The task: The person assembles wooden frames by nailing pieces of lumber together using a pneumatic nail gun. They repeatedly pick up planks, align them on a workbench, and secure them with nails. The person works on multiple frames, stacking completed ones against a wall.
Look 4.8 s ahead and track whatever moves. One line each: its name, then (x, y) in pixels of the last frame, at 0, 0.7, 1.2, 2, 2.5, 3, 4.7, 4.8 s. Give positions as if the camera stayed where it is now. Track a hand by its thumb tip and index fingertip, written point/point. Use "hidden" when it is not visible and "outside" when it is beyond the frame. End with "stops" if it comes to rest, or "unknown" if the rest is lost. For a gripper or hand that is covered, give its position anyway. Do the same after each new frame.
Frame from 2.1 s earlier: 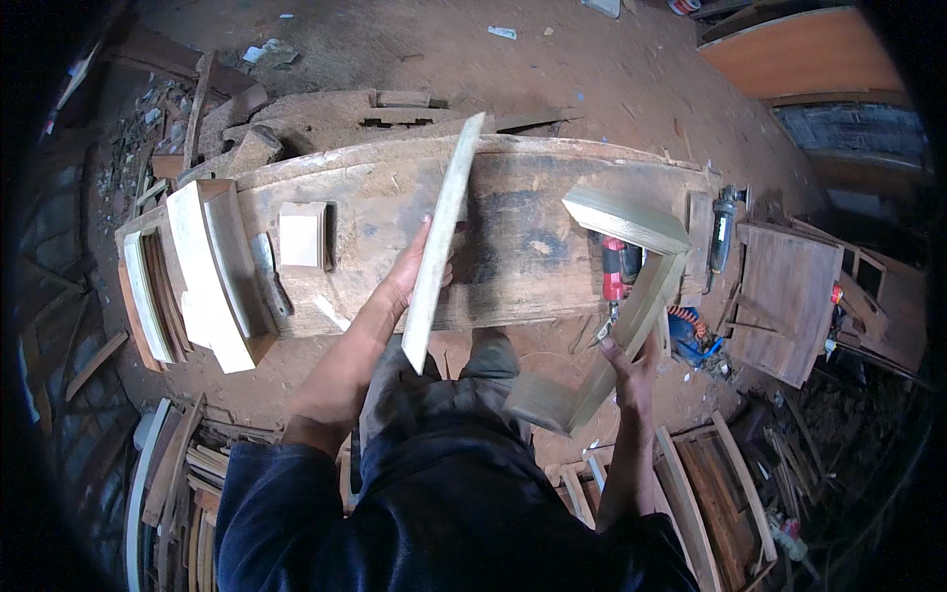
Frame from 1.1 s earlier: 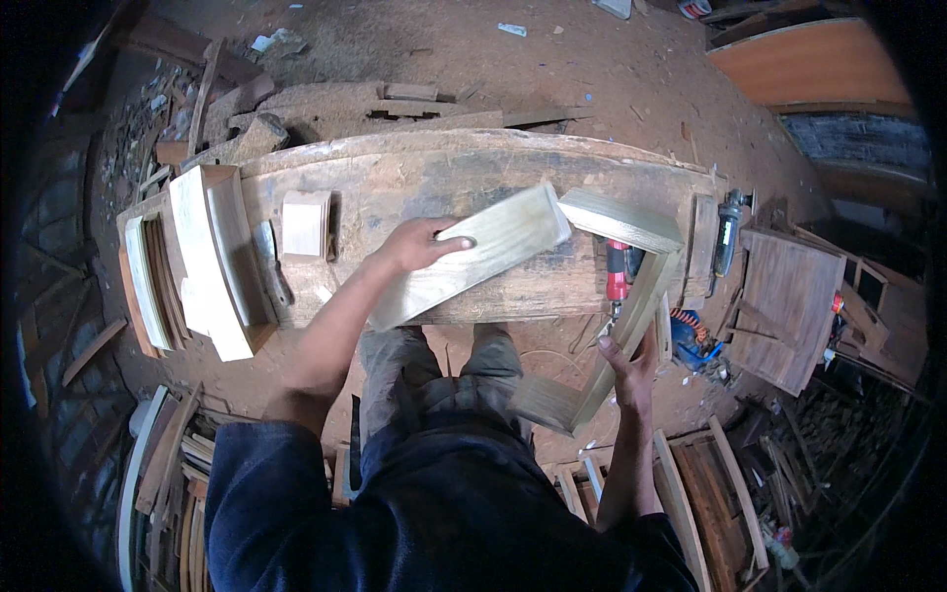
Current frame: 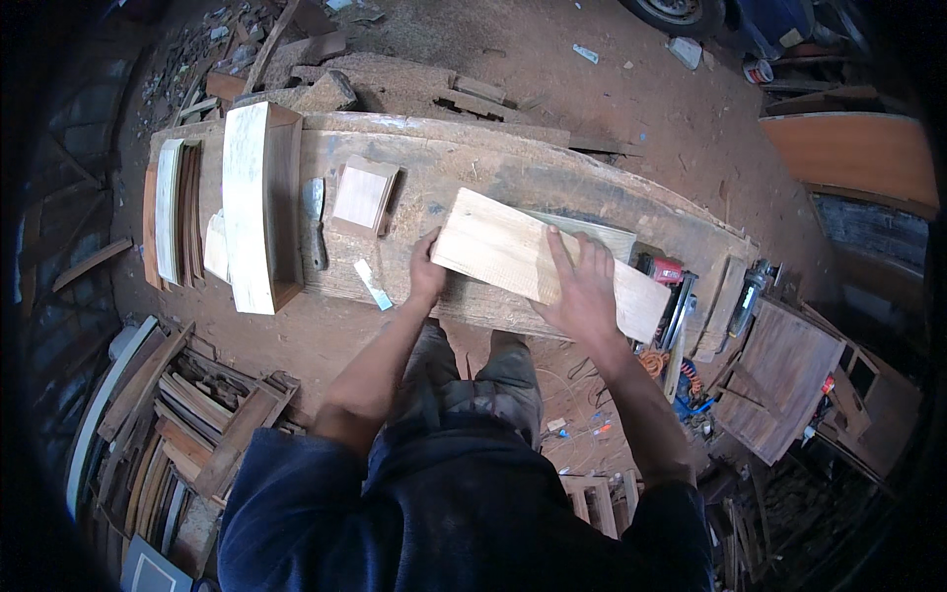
three-sided wooden frame: (545, 263) (548, 259) (528, 255) (536, 269) (549, 258) (569, 243) (578, 234) (577, 236)
left hand: (441, 243)/(439, 232) (413, 216)/(424, 223) (408, 203)/(437, 214) (430, 201)/(452, 219) (638, 231)/(627, 219) (646, 238)/(617, 237) (662, 255)/(660, 248) (663, 255)/(660, 249)
right hand: (538, 301)/(555, 226) (550, 292)/(582, 252) (598, 289)/(616, 279) (604, 287)/(615, 282) (612, 279)/(624, 272) (599, 280)/(611, 277) (614, 277)/(600, 270) (612, 278)/(600, 270)

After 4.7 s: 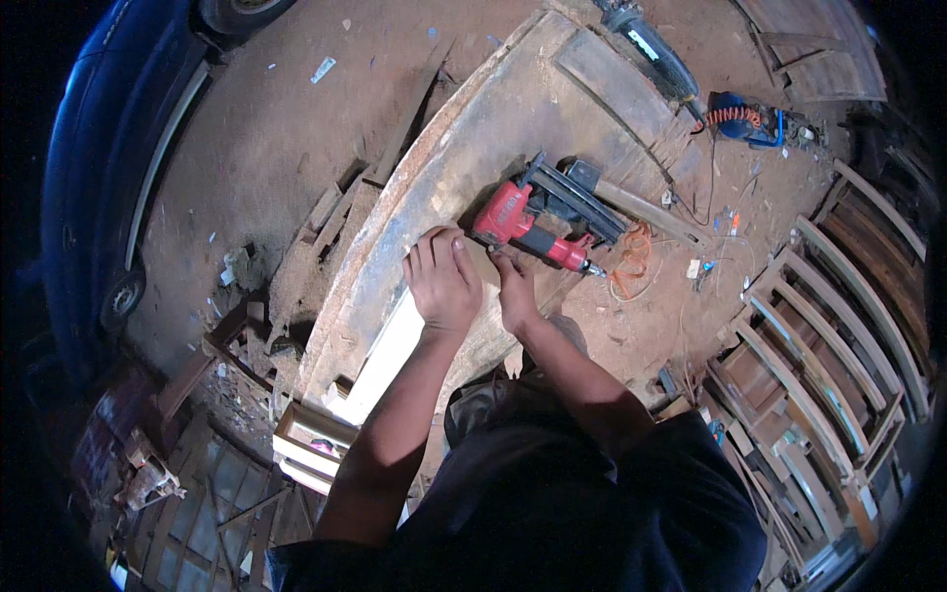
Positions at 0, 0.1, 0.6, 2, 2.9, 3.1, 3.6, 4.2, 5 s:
three-sided wooden frame: (397, 337) (397, 340) (414, 332) (414, 323) (413, 323) (412, 326) stops
red pneumatic nail gun: (533, 219) (533, 219) (537, 219) (554, 226) (532, 222) (533, 224) (540, 228) (549, 235) (554, 259)
orange coiled air hose: (633, 255) (633, 255) (633, 255) (623, 304) (608, 290) (610, 288) (617, 289) (623, 294) (612, 328)
right hand: (498, 253)/(489, 256) (497, 256)/(485, 260) (532, 255)/(545, 210) (549, 238)/(553, 242) (529, 231)/(538, 235) (532, 233)/(542, 238) (541, 240)/(541, 242) (552, 247)/(559, 250) (555, 272)/(554, 270)

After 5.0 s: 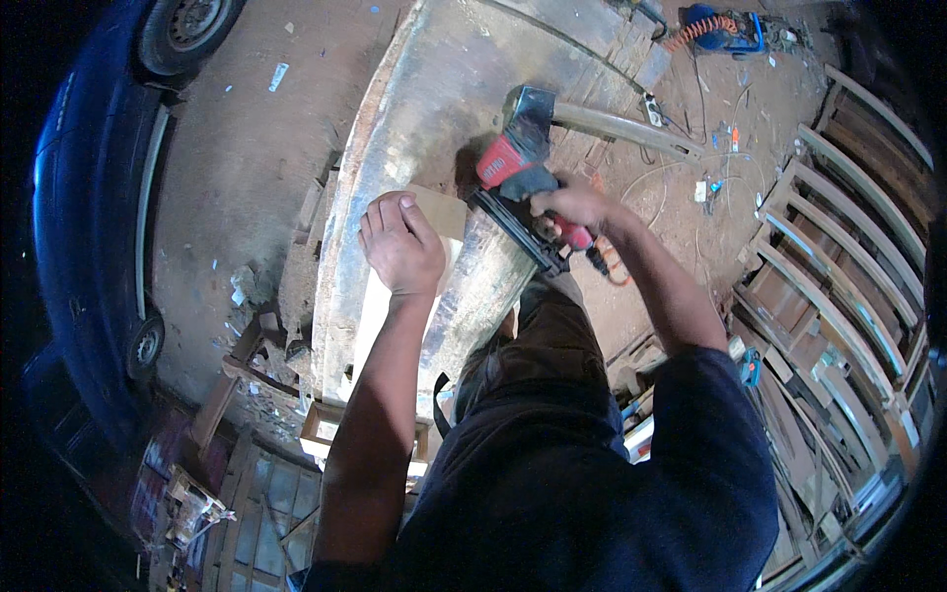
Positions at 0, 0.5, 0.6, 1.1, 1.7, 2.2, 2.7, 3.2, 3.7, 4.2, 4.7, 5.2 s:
three-sided wooden frame: (380, 303) (421, 311) (424, 308) (418, 297) (431, 305) (421, 307) (377, 343) (375, 450) (376, 465) (381, 471) (382, 471) (365, 333)
long pale wooden plank: hidden hidden hidden hidden hidden hidden hidden (358, 397) (362, 420) (364, 426) (365, 425) (362, 313)
red pneumatic nail gun: (525, 195) (505, 173) (497, 171) (489, 164) (493, 180) stops
orange coiled air hose: (611, 260) (625, 192) (624, 184) (611, 186) stops
left hand: (407, 199)/(405, 194) (414, 215)/(390, 214) (411, 218)/(392, 215) (415, 189)/(381, 207) (425, 206)/(398, 228) (426, 212)/(401, 230) (325, 338)/(335, 312) (349, 473)/(351, 444) (324, 462)/(346, 447) (328, 456)/(349, 446) (324, 455)/(343, 441) (302, 423)/(304, 400)
right hand: (533, 210)/(532, 208) (511, 216)/(518, 158) (507, 211)/(507, 158) (506, 205)/(497, 161) (479, 212)/(475, 201) (462, 206)/(443, 212) (403, 332)/(391, 324) (402, 483)/(402, 454) (420, 495)/(406, 469) (413, 499)/(384, 477) (411, 493)/(384, 461) (551, 166)/(560, 123)

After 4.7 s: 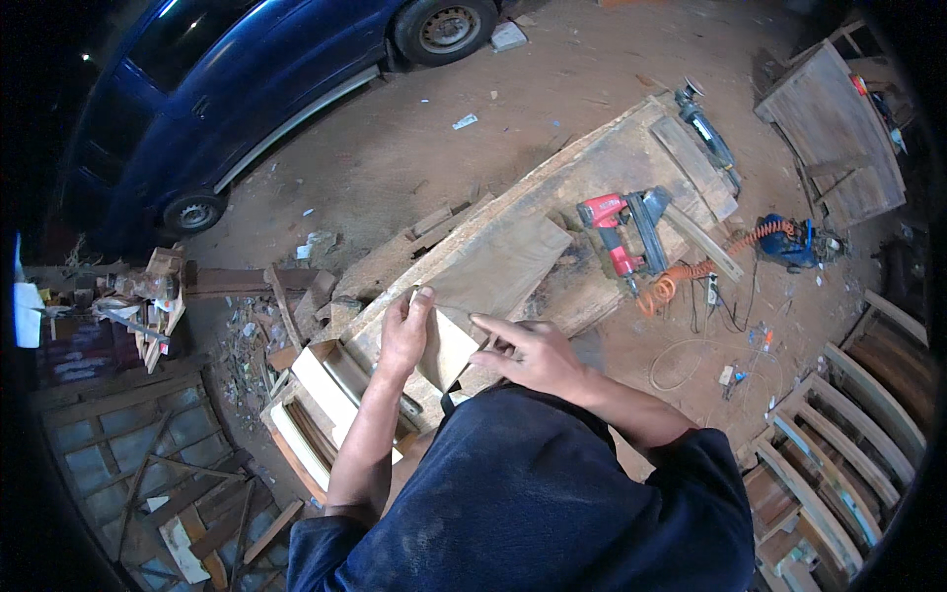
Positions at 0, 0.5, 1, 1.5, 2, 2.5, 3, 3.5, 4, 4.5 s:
three-sided wooden frame: (459, 333) (474, 279) (494, 298) (497, 292) (497, 289) (501, 288) (500, 265) (501, 255) (536, 185) (523, 226)
long pale wooden plank: (500, 268) (485, 263) (494, 283) (491, 277) (490, 279) (493, 275) (514, 268) (520, 261) (530, 265) (544, 271)
wooden-handled hatchet: (690, 229) (695, 232) (692, 226) (598, 304) (517, 340) (500, 345) (680, 235) (685, 223) stops
left hand: (424, 284)/(432, 301) (362, 303)/(377, 293) (445, 335)/(443, 341) (453, 328)/(454, 327) (456, 326)/(456, 324) (448, 331)/(444, 332) (519, 216)/(480, 203) (528, 233)/(481, 208) (551, 225)/(478, 171) (531, 226)/(474, 178)
right hand: (481, 358)/(484, 311) (658, 230)/(671, 208) (706, 241)/(711, 225) (581, 323)/(587, 310) (512, 364)/(521, 348) (516, 358)/(518, 339) (682, 255)/(693, 245) (615, 242)/(616, 224) (570, 166)/(556, 166) (558, 231)/(563, 184)

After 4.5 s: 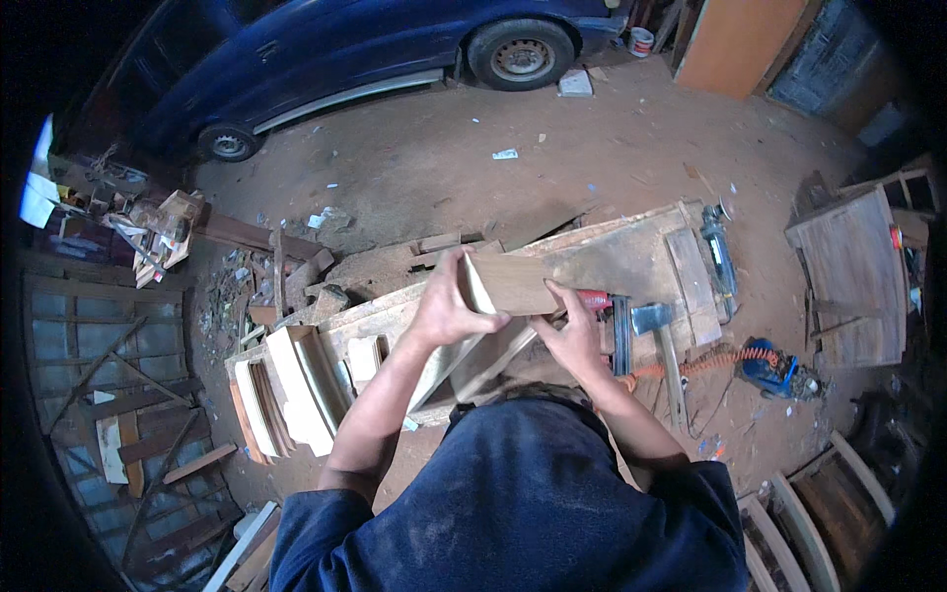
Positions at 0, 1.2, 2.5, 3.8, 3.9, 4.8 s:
three-sided wooden frame: (496, 311) (449, 374) (451, 373) (453, 373) (452, 373) (491, 310)
long pale wooden plank: (500, 357) (448, 365) (449, 366) (450, 366) (449, 366) hidden
red pneumatic nail gun: (604, 318) (602, 318) (555, 328) (566, 351) (566, 352) (629, 346)
orange coiled air hose: (688, 364) (631, 395) (650, 365) (661, 362) (662, 362) (618, 443)
left hand: (499, 319)/(467, 253) (538, 361)/(512, 314) (535, 360)/(513, 313) (535, 362)/(514, 313) (535, 361)/(514, 313) (485, 361)/(441, 283)
right hand: (528, 322)/(548, 280) (593, 335)/(596, 339) (555, 351)/(561, 340) (569, 374)/(572, 361) (568, 376)/(573, 362) (619, 379)/(622, 376)

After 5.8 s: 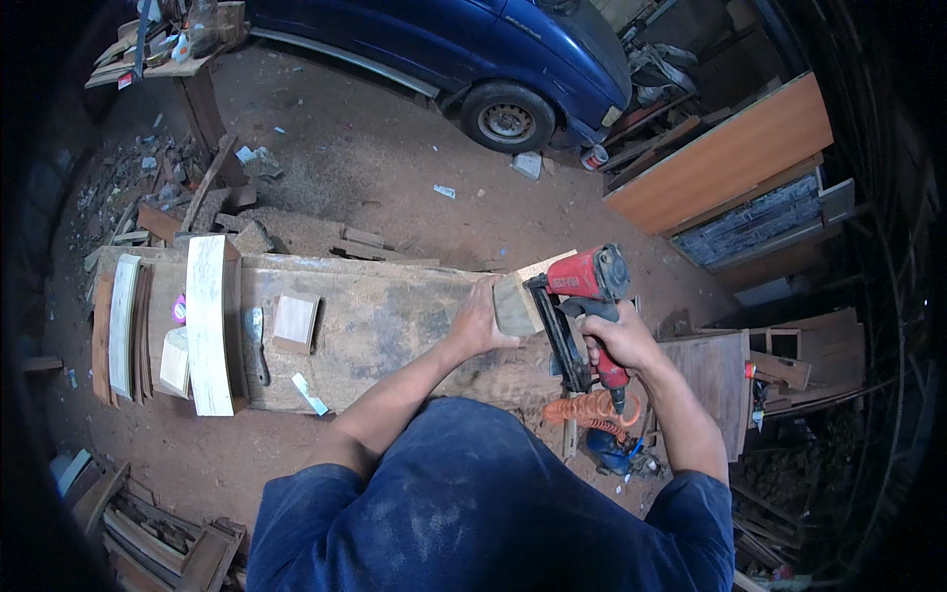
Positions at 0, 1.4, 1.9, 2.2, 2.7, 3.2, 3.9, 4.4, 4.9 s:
three-sided wooden frame: (527, 292) (536, 292) (542, 291) (542, 291) (540, 292) (514, 283) (458, 204) (461, 282) (400, 326)
long pale wooden plank: hidden hidden hidden hidden hidden (537, 307) (508, 215) (489, 307) hidden
red pneumatic nail gun: (582, 300) (588, 322) (593, 339) (594, 343) (591, 344) (600, 372) (518, 366) (513, 375) (513, 375)
wooden-handled hatchet: (565, 389) (565, 389) (565, 389) (565, 389) (565, 389) (565, 389) (565, 389) (552, 386) (582, 362)
orange coiled air hose: (589, 410) (589, 421) (585, 430) (583, 427) (582, 432) (563, 443) (548, 427) (529, 424) (529, 424)
left hand: (518, 340)/(502, 276) (518, 341)/(503, 277) (517, 341)/(497, 277) (516, 340)/(497, 278) (514, 340)/(496, 278) (497, 317)/(468, 259) (397, 160)/(380, 126) (448, 321)/(408, 260) (352, 338)/(355, 320)
right hand: (580, 324)/(580, 323) (586, 348)/(586, 345) (591, 369)/(588, 352) (592, 372)/(587, 352) (591, 378)/(588, 352) (592, 390)/(591, 382) (504, 372)/(517, 361) (551, 396)/(562, 392) (576, 375)/(578, 371)

